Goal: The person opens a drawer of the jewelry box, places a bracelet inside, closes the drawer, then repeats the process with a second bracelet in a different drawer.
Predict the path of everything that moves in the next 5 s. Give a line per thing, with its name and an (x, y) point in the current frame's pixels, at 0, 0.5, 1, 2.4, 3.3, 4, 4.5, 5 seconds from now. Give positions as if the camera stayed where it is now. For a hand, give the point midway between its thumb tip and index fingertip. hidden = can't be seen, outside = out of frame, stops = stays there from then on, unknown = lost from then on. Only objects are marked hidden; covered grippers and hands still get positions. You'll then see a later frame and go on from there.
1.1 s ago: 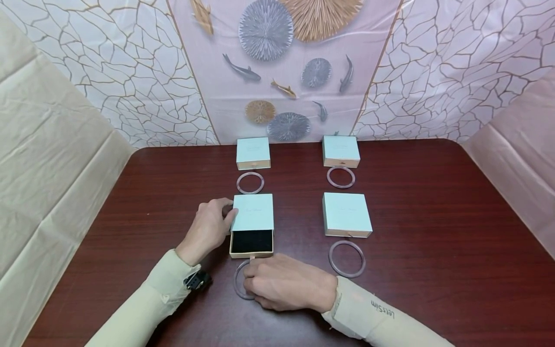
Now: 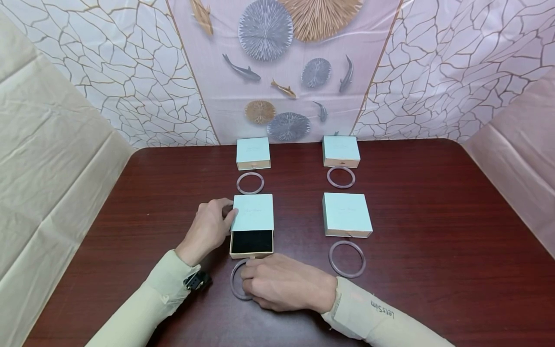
pale purple bangle bracelet: (249, 279) (246, 278) (245, 276) (243, 269) (244, 263) (244, 260) (245, 256) (246, 254)
right hand: (262, 293) (260, 292) (257, 291) (258, 283) (258, 278) (255, 275) (255, 271) (254, 269)

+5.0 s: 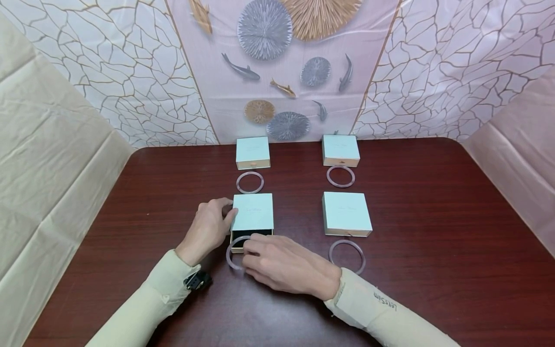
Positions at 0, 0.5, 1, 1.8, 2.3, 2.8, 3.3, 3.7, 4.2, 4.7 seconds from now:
pale purple bangle bracelet: (245, 254) (246, 252) (246, 250) (248, 246) (248, 245) (248, 244) (249, 242) stops
right hand: (254, 268) (254, 266) (254, 264) (253, 260) (254, 258) (254, 257) stops

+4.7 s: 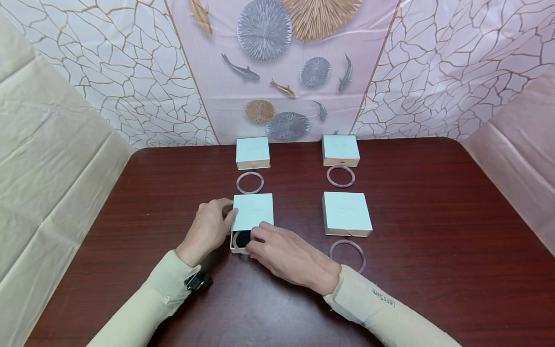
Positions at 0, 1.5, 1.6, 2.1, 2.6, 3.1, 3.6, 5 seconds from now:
right hand: (257, 253) (260, 249) (260, 249) (261, 246) (261, 245) (261, 244) (265, 243) (272, 240)

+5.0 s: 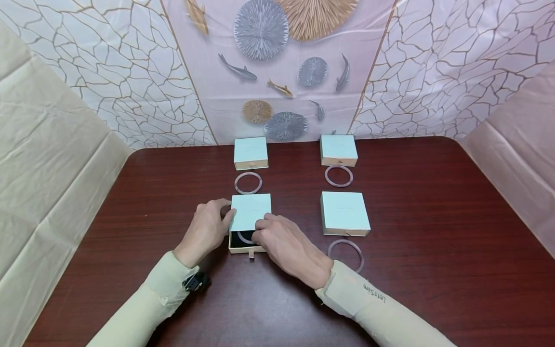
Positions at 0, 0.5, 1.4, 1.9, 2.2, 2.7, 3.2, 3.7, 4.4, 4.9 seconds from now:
right hand: (270, 240) (270, 241) (264, 239) (259, 246) (262, 251) (262, 254) (258, 256) (258, 253) (258, 248) (258, 247)

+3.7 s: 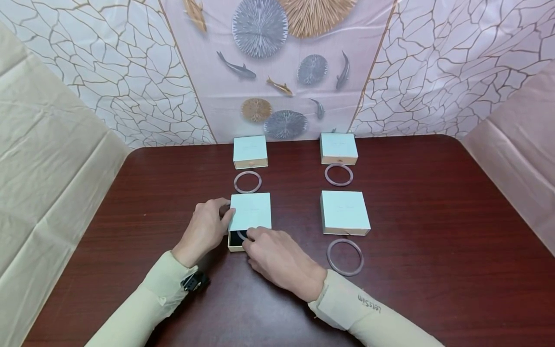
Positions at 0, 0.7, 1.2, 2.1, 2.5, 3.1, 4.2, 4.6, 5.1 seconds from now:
right hand: (257, 253) (257, 248) (258, 247) (259, 244) stops

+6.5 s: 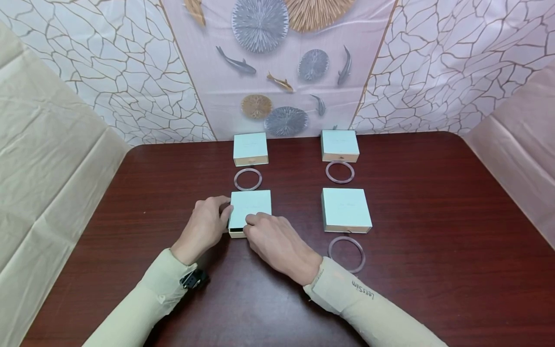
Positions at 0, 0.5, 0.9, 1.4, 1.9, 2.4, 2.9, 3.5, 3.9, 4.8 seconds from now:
right hand: (261, 237) (262, 236) (263, 236) (264, 235) (260, 237) (261, 231) (265, 226) stops

